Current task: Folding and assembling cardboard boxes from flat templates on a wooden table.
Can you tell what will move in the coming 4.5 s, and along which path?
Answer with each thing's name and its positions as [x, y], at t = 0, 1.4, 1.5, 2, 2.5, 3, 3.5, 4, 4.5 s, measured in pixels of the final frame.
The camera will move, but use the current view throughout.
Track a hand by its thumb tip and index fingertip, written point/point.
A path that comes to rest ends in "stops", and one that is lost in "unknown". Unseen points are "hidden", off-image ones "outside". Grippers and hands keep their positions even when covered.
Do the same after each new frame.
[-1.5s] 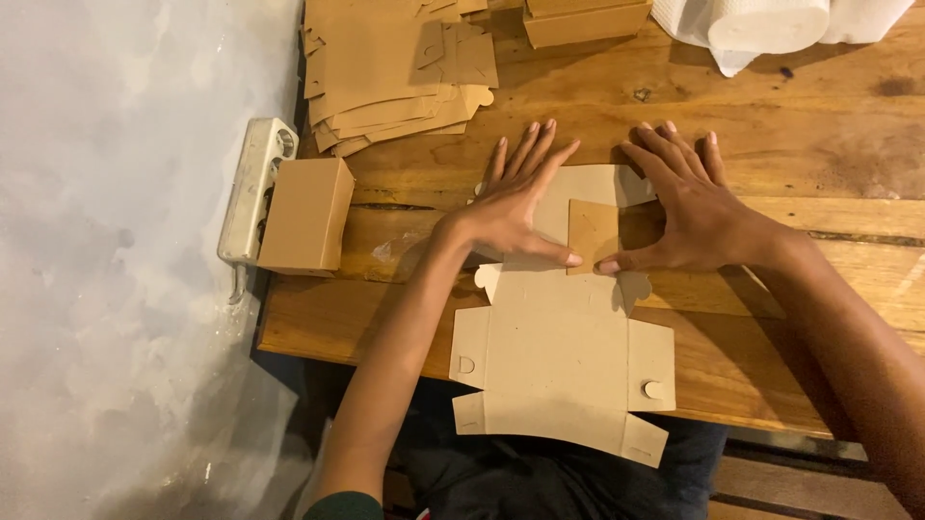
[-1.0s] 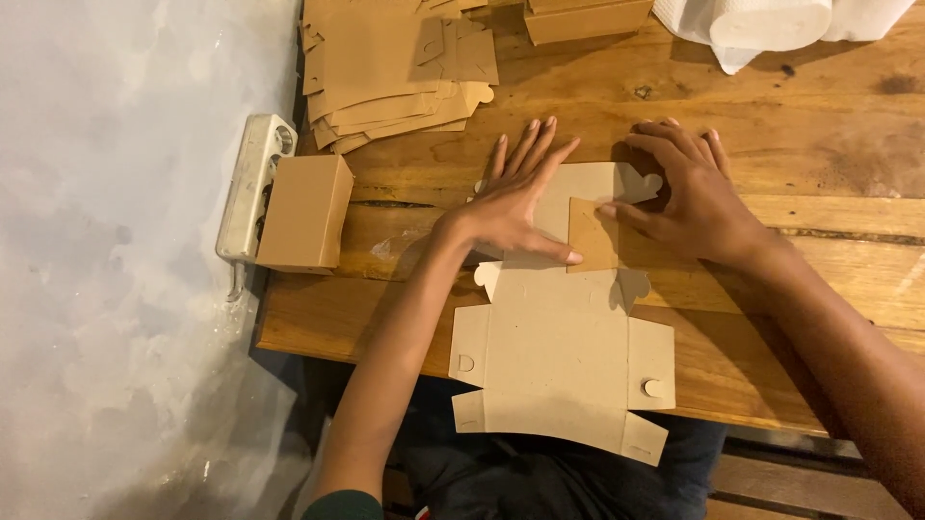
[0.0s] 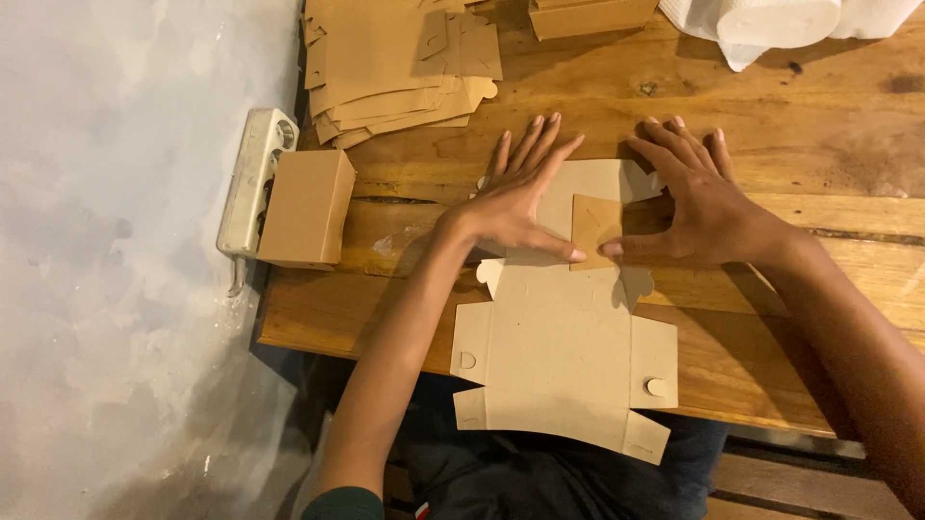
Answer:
left hand: [580, 261]/[580, 131] [581, 261]/[579, 132] [581, 260]/[582, 130] [475, 230]/[461, 188] [479, 218]/[469, 194] [517, 211]/[536, 198] [518, 251]/[522, 154] [515, 246]/[518, 149] [515, 236]/[511, 138]
right hand: [608, 256]/[627, 138] [606, 250]/[620, 145] [608, 237]/[622, 143] [629, 204]/[614, 157] [581, 204]/[579, 207] [585, 222]/[567, 196] [582, 230]/[542, 217] stops

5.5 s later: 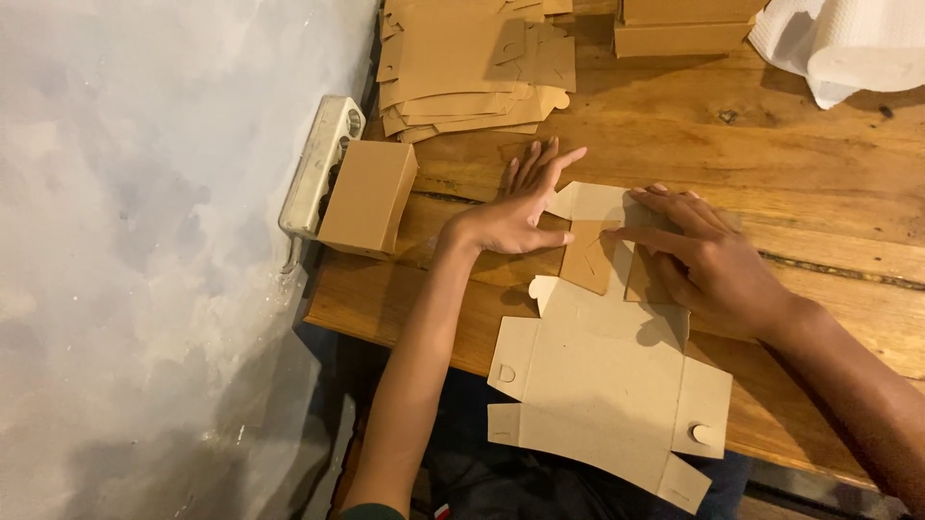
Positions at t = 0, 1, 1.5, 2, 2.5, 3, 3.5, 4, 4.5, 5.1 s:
flat brown cardboard box template: [611, 329] [613, 330] [610, 330] [612, 331] [612, 330] [619, 326] [604, 320] [635, 179] [716, 234] [655, 274]
left hand: [574, 239]/[581, 148] [567, 279]/[584, 157] [572, 237]/[584, 152] [573, 234]/[584, 153] [571, 277]/[587, 161] [590, 214]/[578, 141] [607, 267]/[579, 224] [585, 85]/[590, 114] [629, 291]/[665, 287] [629, 277]/[603, 213]
right hand: [652, 249]/[612, 232] [651, 250]/[614, 235] [652, 251]/[613, 233] [650, 249]/[611, 234] [652, 249]/[612, 233] [717, 238]/[671, 228] [750, 218]/[749, 214] [699, 280]/[681, 289] [786, 216]/[758, 180] [798, 223]/[765, 247]

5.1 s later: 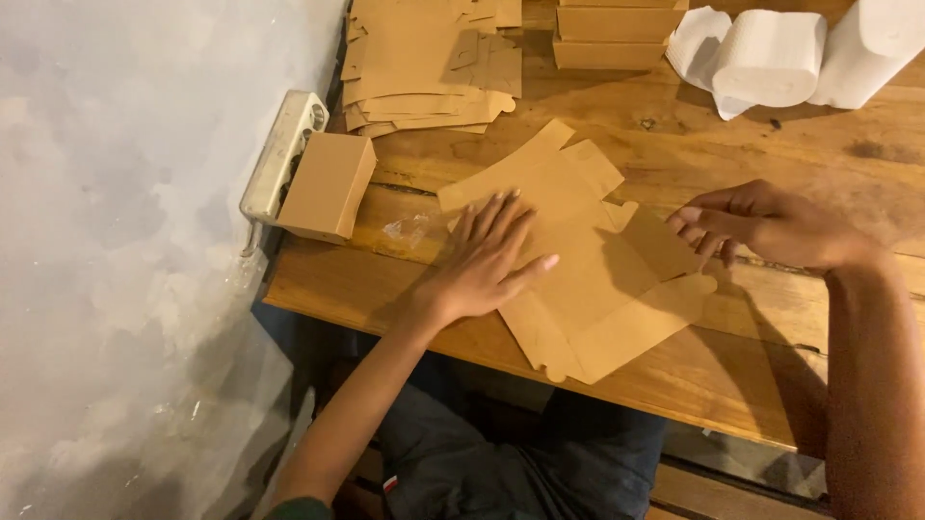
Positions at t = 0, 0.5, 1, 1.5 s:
left hand: [548, 258]/[534, 205] [600, 279]/[577, 202] [597, 283]/[589, 196] [597, 286]/[587, 188]
right hand: [690, 215]/[669, 237] [637, 265]/[607, 256] [627, 322]/[631, 173] [623, 300]/[630, 172]

